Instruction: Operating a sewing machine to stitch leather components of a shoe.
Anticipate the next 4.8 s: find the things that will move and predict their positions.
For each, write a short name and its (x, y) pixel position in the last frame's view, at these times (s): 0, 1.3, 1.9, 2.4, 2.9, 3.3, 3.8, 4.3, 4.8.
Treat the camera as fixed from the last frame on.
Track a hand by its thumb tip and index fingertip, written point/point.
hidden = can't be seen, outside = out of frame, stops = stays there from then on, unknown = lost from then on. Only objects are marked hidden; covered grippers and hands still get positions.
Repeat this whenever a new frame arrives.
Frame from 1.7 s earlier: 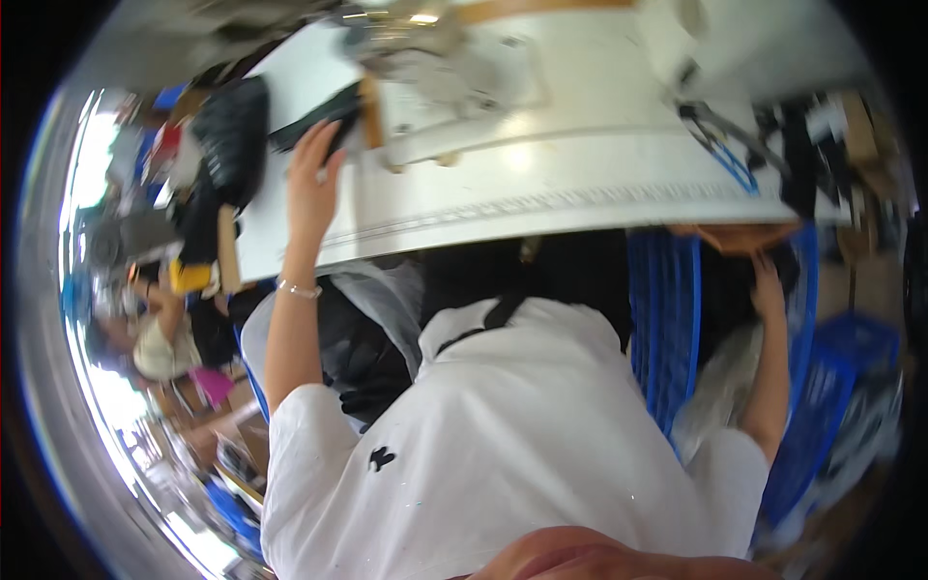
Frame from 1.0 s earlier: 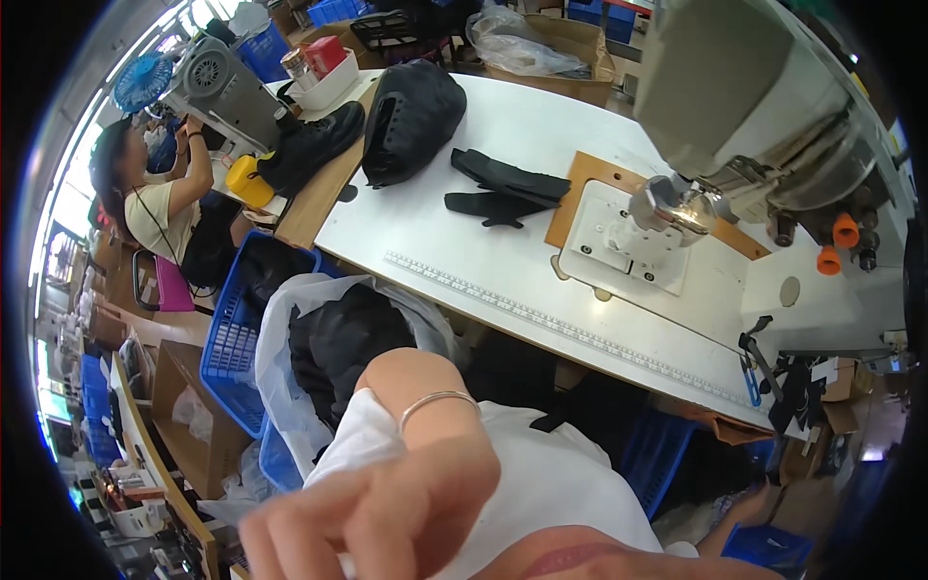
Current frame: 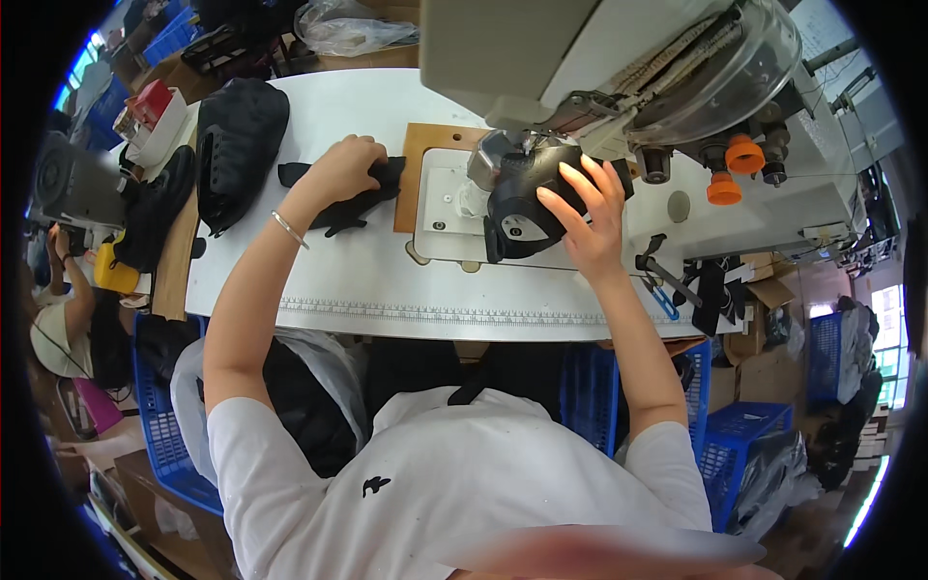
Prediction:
black shoe upper: (536, 200) (537, 196) (536, 195) (537, 192) (535, 183) (537, 176) (538, 174) (535, 178) (532, 197)
long black leather panel: (370, 183) (380, 201) (382, 194) (383, 198) (385, 206) (385, 205) (386, 205) (398, 222) (489, 228)
left hand: (367, 185)/(378, 164) (475, 208)/(507, 175) (486, 193)/(503, 169) (483, 193)/(506, 166) (503, 175)/(505, 163) (493, 189)/(506, 170) (491, 187)/(501, 171) (509, 177)/(508, 172) (513, 181)/(513, 168)
right hand: (555, 209)/(537, 191) (542, 219)/(527, 198) (545, 210)/(528, 187) (544, 208)/(528, 184) (536, 211)/(528, 190) (533, 212)/(528, 193) (533, 210)/(529, 190) (554, 199)/(542, 179) (566, 181)/(548, 166)

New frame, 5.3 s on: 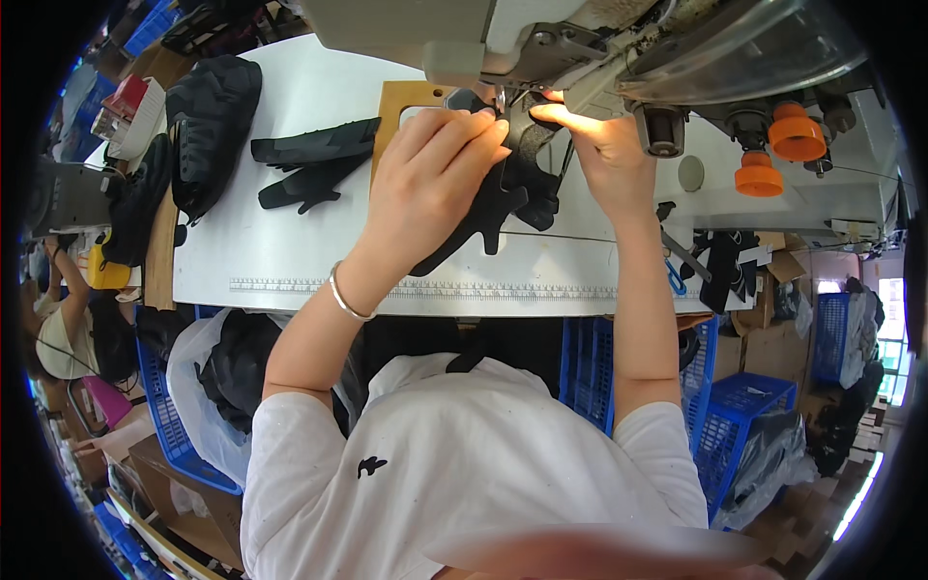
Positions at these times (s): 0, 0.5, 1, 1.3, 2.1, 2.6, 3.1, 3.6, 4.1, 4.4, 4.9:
black shoe upper: (534, 159) (535, 150) (535, 149) (534, 143) (528, 147) (526, 135) (534, 143) (535, 142) (534, 138) stops
long black leather panel: (481, 206) (459, 217) (459, 222) (460, 216) (464, 222) (451, 215) (458, 224) (460, 226) (465, 224) (466, 222) (467, 207)
left hand: (484, 157)/(495, 128) (470, 186)/(495, 164) (462, 190)/(485, 174) (463, 186)/(486, 171) (463, 198)/(492, 179) (454, 186)/(480, 170) (463, 193)/(483, 179) (468, 196)/(484, 184) (467, 193)/(482, 178) (468, 190)/(487, 177) (469, 178)/(492, 159)
right hand: (573, 123)/(545, 108) (515, 205)/(528, 138) (516, 207)/(521, 147) (514, 205)/(520, 145) (516, 213)/(525, 155) (505, 204)/(517, 146) (513, 212)/(525, 152) (518, 213)/(533, 157) (520, 207)/(532, 154) (524, 203)/(535, 149) (527, 182)/(539, 131)

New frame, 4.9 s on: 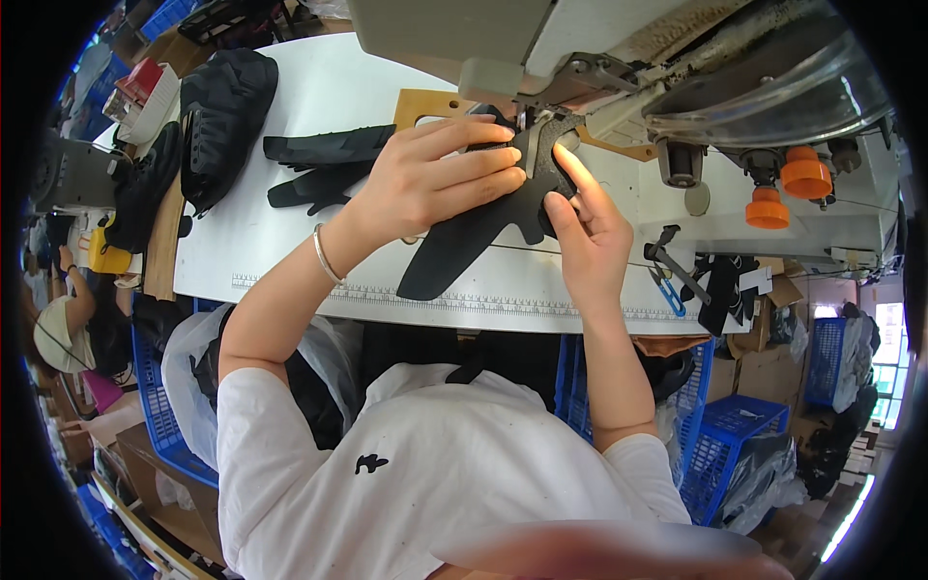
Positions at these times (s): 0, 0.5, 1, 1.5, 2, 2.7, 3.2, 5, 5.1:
long black leather panel: (481, 220) (481, 206) (509, 183) (497, 150) (495, 148) (495, 149) (497, 150) (449, 144) (446, 143)
left hand: (485, 192)/(510, 174) (483, 176)/(513, 154) (470, 204)/(522, 168) (508, 202)/(529, 167) (509, 200)/(524, 172) (515, 193)/(528, 166) (520, 195)/(532, 167) (522, 178)/(520, 155) (521, 178)/(519, 155)
right hand: (542, 199)/(556, 150) (546, 179)/(556, 134) (540, 183)/(558, 128) (535, 190)/(555, 139) (535, 191)/(548, 147) (540, 186)/(555, 146) (547, 180)/(547, 148) (584, 130)/(578, 115) (585, 132)/(574, 117)

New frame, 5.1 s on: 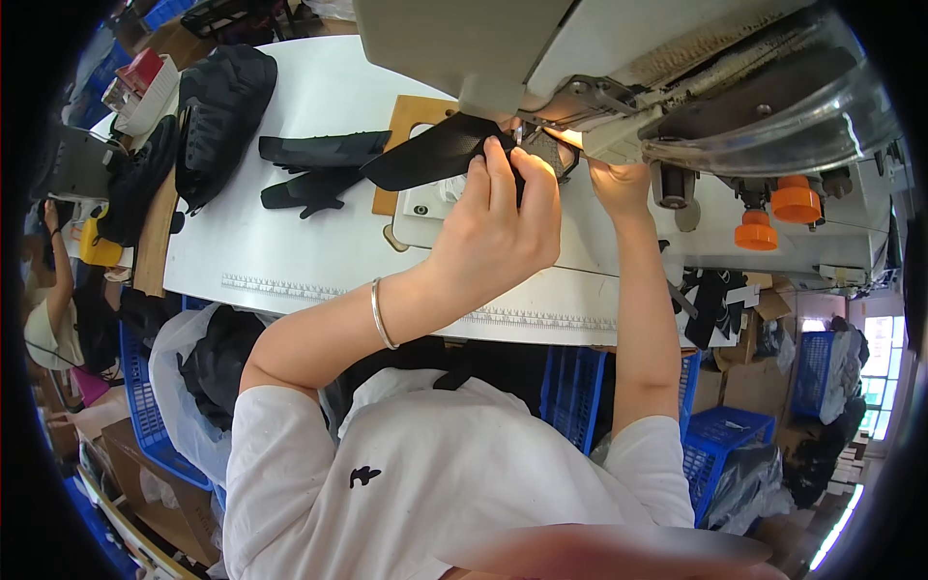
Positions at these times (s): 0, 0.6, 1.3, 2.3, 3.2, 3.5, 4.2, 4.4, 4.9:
black shoe upper: (547, 151) (550, 173) (540, 190) (533, 207) (487, 227) (476, 223) (490, 228) (497, 218) (523, 208)
long black leather panel: (442, 151) (433, 121) (482, 129) (489, 134) (502, 138) (495, 131) (493, 128) (481, 128) (435, 101)
left hand: (516, 189)/(515, 167) (505, 186)/(502, 170) (487, 193)/(513, 162) (479, 182)/(513, 154) (462, 170)/(499, 147) (463, 153)/(488, 141) (464, 146)/(487, 131) (463, 155)/(471, 120) (470, 171)/(473, 168)
right hand: (581, 146)/(571, 130) (590, 167)/(562, 143) (592, 186)/(552, 147) (582, 201)/(554, 157) (549, 215)/(553, 168) (538, 208)/(547, 158) (557, 194)/(552, 147) (574, 179)/(551, 138) (562, 153)/(573, 129)

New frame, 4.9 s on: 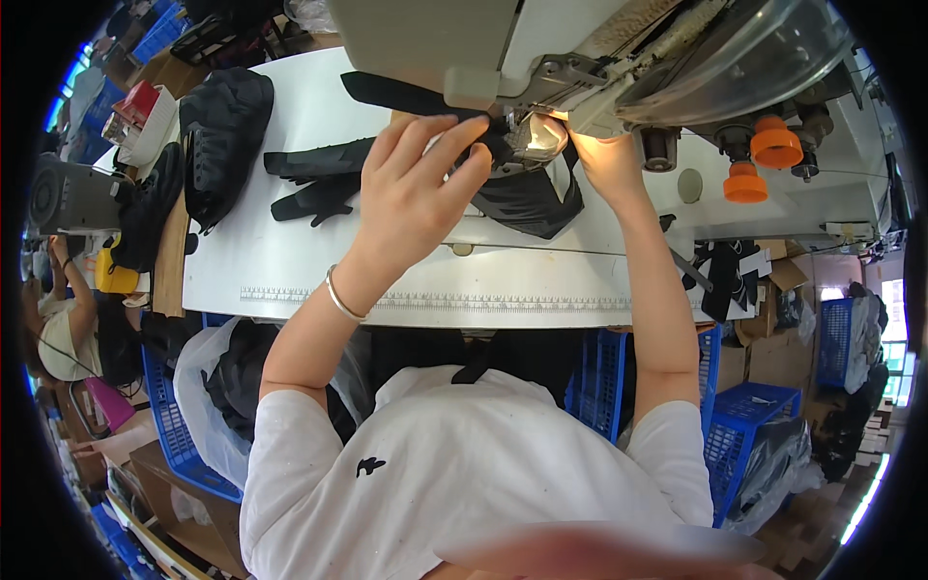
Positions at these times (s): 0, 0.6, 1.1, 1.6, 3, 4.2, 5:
black shoe upper: (525, 196) (528, 186) (532, 185) (528, 180) (537, 170) (535, 163) (535, 158)
long black leather panel: (428, 101) (413, 116) (410, 124) (404, 130) (501, 214) stops
left hand: (467, 164)/(469, 160) (474, 175)/(476, 165) (473, 178)/(475, 167) (475, 175)/(476, 162) (483, 193)/(504, 162) (496, 192)/(514, 170) (494, 189)/(511, 167)
right hand: (558, 138)/(567, 114) (548, 132)/(559, 115) (552, 129)/(562, 114) (545, 136)/(555, 110) (543, 165)/(532, 133) (545, 183)/(540, 139) (536, 181)/(539, 136)

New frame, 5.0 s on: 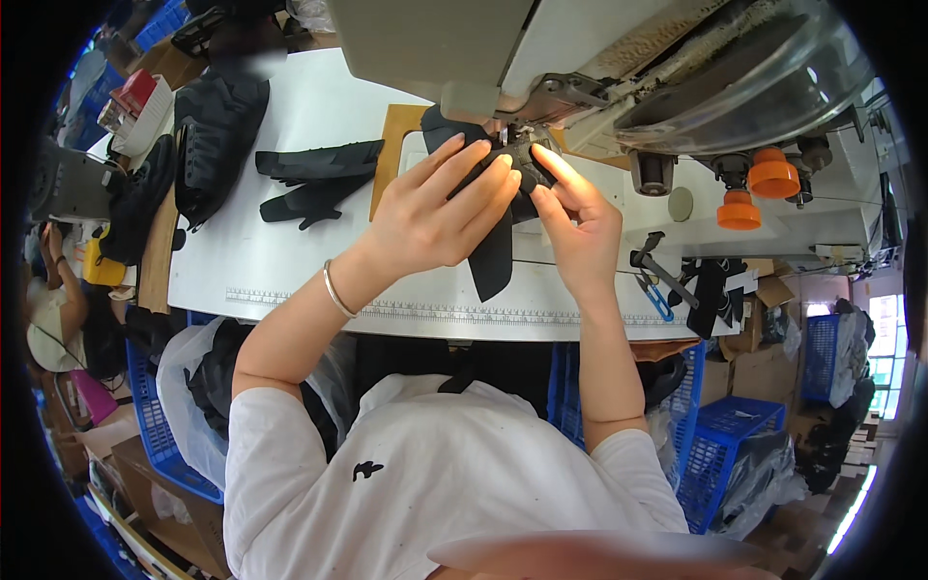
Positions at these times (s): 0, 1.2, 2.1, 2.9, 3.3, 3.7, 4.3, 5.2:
black shoe upper: (528, 171) (527, 157) (526, 160) (529, 157) (523, 158) (521, 156) (523, 168) (516, 190)
long black leather panel: (490, 229) (455, 207) (456, 141) (456, 141) (456, 140) (457, 140) (468, 155) (464, 148)
left hand: (485, 200)/(504, 180) (462, 183)/(485, 167) (479, 192)/(504, 160) (485, 192)/(500, 163) (477, 185)/(503, 159) (485, 188)/(503, 162) (494, 192)/(502, 169) (472, 182)/(490, 154)
right hand: (527, 194)/(533, 149) (505, 187)/(528, 150) (502, 198)/(531, 157) (507, 193)/(533, 149) (504, 193)/(527, 150) (505, 195)/(525, 152) (542, 173)/(533, 140) (538, 177)/(528, 149)

